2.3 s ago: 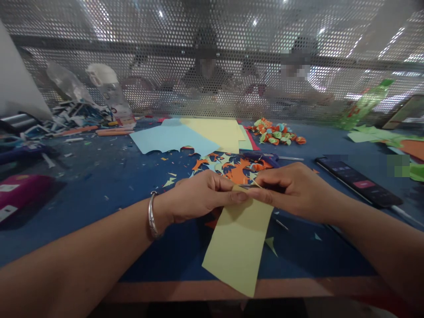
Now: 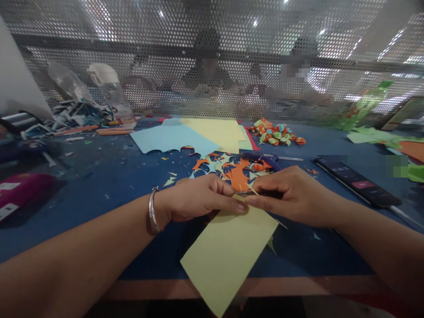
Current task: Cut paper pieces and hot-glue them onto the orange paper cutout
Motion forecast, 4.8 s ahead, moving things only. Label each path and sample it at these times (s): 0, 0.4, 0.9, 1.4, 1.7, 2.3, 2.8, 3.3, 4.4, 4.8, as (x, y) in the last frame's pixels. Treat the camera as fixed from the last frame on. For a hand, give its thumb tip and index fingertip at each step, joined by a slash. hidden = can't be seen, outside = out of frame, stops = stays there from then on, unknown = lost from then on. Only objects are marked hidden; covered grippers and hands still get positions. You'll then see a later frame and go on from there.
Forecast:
small yellow paper sheet: (229, 253) (227, 253) (211, 220) (227, 217) (222, 216) (236, 168) (229, 153) (229, 176) (230, 173) (230, 173)
small scissors: (254, 193) (255, 193) (257, 184) (258, 180) (257, 181) (272, 156) (267, 158) (264, 160) hidden hidden
thin yellow paper strip: (252, 189) (251, 190) (212, 172) (222, 169) (217, 165) (201, 150) (187, 139) (191, 142) (222, 162) (227, 167)
left hand: (254, 211)/(235, 222) (255, 212)/(234, 220) (235, 188)/(231, 200) (249, 187)/(244, 188) (241, 184)/(240, 176) (222, 165)/(224, 151) (210, 148)/(208, 137) (215, 152)/(211, 138) (238, 186)/(244, 161) (242, 208)/(261, 186)
right hand: (246, 200)/(278, 205) (246, 200)/(273, 206) (248, 192)/(268, 200) (244, 189)/(258, 190) (246, 192)/(253, 191) (255, 163)/(270, 165) (250, 161)/(254, 167) (249, 163)/(255, 167) (250, 175)/(245, 167) (248, 181)/(237, 180)

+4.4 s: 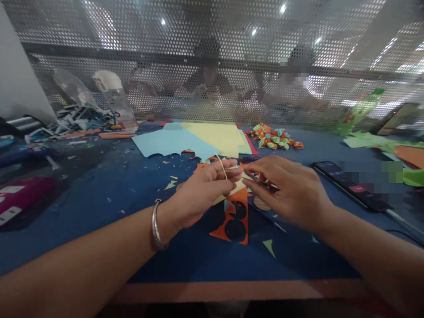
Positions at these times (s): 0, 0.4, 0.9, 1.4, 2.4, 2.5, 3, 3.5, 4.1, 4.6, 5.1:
thin yellow paper strip: (222, 166) (227, 171) (235, 165) (231, 172) (236, 179) (236, 179) (237, 181) stops
left hand: (238, 189)/(243, 165) (242, 211)/(260, 190) (245, 172)/(250, 175) (241, 177)/(237, 173) (243, 189)/(242, 168) (243, 189)/(242, 168) (243, 189)/(242, 169) (244, 188)/(242, 172) (245, 193)/(243, 174) (249, 195)/(240, 168) (242, 192)/(240, 170)
right hand: (249, 179)/(244, 171) (247, 185)/(237, 184) (246, 185)/(237, 184) (243, 189)/(235, 190) (239, 184)/(239, 174) stops

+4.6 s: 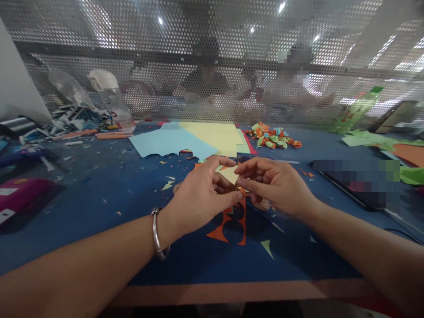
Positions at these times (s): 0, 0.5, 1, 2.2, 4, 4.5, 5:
thin yellow paper strip: (236, 182) (236, 184) (237, 185) (224, 168) (228, 164) (238, 176) (235, 187)
thin blue quilling tool: hidden hidden hidden hidden (290, 190) (255, 181) (260, 190)
left hand: (246, 196)/(237, 168) (239, 193)/(238, 170) (241, 193)/(240, 170) (227, 161)/(221, 157) (232, 164)/(229, 163) (248, 177)/(241, 177) (252, 168)/(234, 186)
right hand: (235, 183)/(236, 176) (235, 183)/(237, 174) (236, 182)/(238, 174) (246, 179)/(248, 184) (295, 198)/(290, 195) (269, 187)/(265, 189) (267, 191)/(257, 193)

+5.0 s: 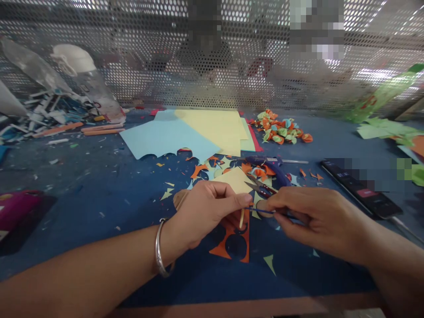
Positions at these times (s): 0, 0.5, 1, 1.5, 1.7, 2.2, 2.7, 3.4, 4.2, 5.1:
thin yellow paper strip: (242, 216) (242, 216) (241, 214) (240, 213) (242, 213) (241, 215) (240, 216) (240, 216) (243, 213) (242, 207)
left hand: (263, 197)/(240, 212) (250, 209)/(245, 213) (252, 210)/(252, 207) (250, 209)/(249, 208) (249, 204)/(250, 207) (253, 208)/(250, 208) (252, 206)/(254, 207) (247, 215)/(247, 212) (251, 207)/(247, 195) (248, 212)/(243, 200)
right hand: (277, 215)/(265, 216) (275, 214)/(265, 214) (272, 217)/(268, 219) (269, 215)/(267, 216) (270, 216)/(267, 218) (270, 217)/(264, 217) (270, 219)/(264, 218) (267, 222)/(264, 221) (268, 217)/(271, 223) (264, 219)/(265, 221)

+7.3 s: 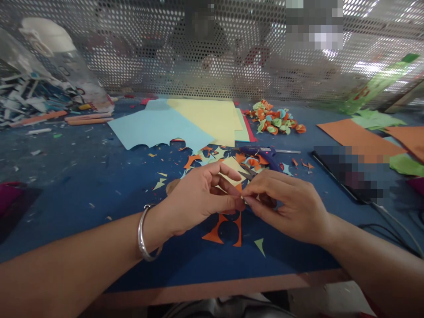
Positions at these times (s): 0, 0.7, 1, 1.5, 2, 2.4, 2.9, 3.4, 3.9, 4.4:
thin yellow paper strip: (242, 198) (240, 194) (240, 193) (241, 193) (240, 194) (239, 192) (232, 183) (231, 183) (235, 188) (235, 189)
left hand: (253, 204)/(239, 183) (244, 195)/(238, 185) (245, 199)/(235, 182) (241, 196)/(235, 177) (240, 199)/(235, 177) (241, 198)/(235, 176) (238, 186)/(229, 169) (238, 184)/(229, 170) (240, 186)/(234, 175) (240, 193)/(233, 175)

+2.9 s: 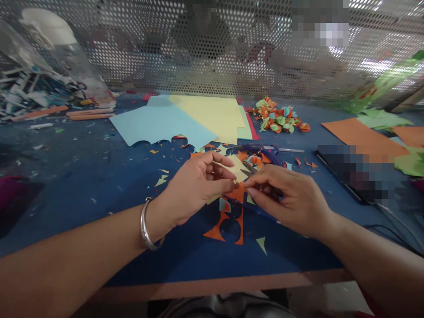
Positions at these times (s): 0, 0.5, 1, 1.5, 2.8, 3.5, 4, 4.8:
small yellow paper sheet: (229, 173) (229, 173) (229, 173) (229, 173) (229, 173) (229, 173) (229, 173) (225, 181)
small scissors: (253, 170) (253, 170) (253, 170) (253, 170) (253, 170) (253, 170) (253, 170) (266, 175)
left hand: (241, 183)/(232, 167) (241, 182)/(231, 167) (243, 184)/(237, 173) (243, 191)/(235, 172) (221, 185)/(221, 184) (225, 182)/(223, 186) (216, 167)/(210, 166) (223, 172)/(215, 170)
right hand: (251, 191)/(246, 191) (250, 189)/(245, 190) (251, 189)/(246, 189) (252, 189)/(247, 190) (267, 173)/(264, 175) (265, 176)/(261, 178) (262, 184)/(260, 183) (264, 180)/(268, 184)

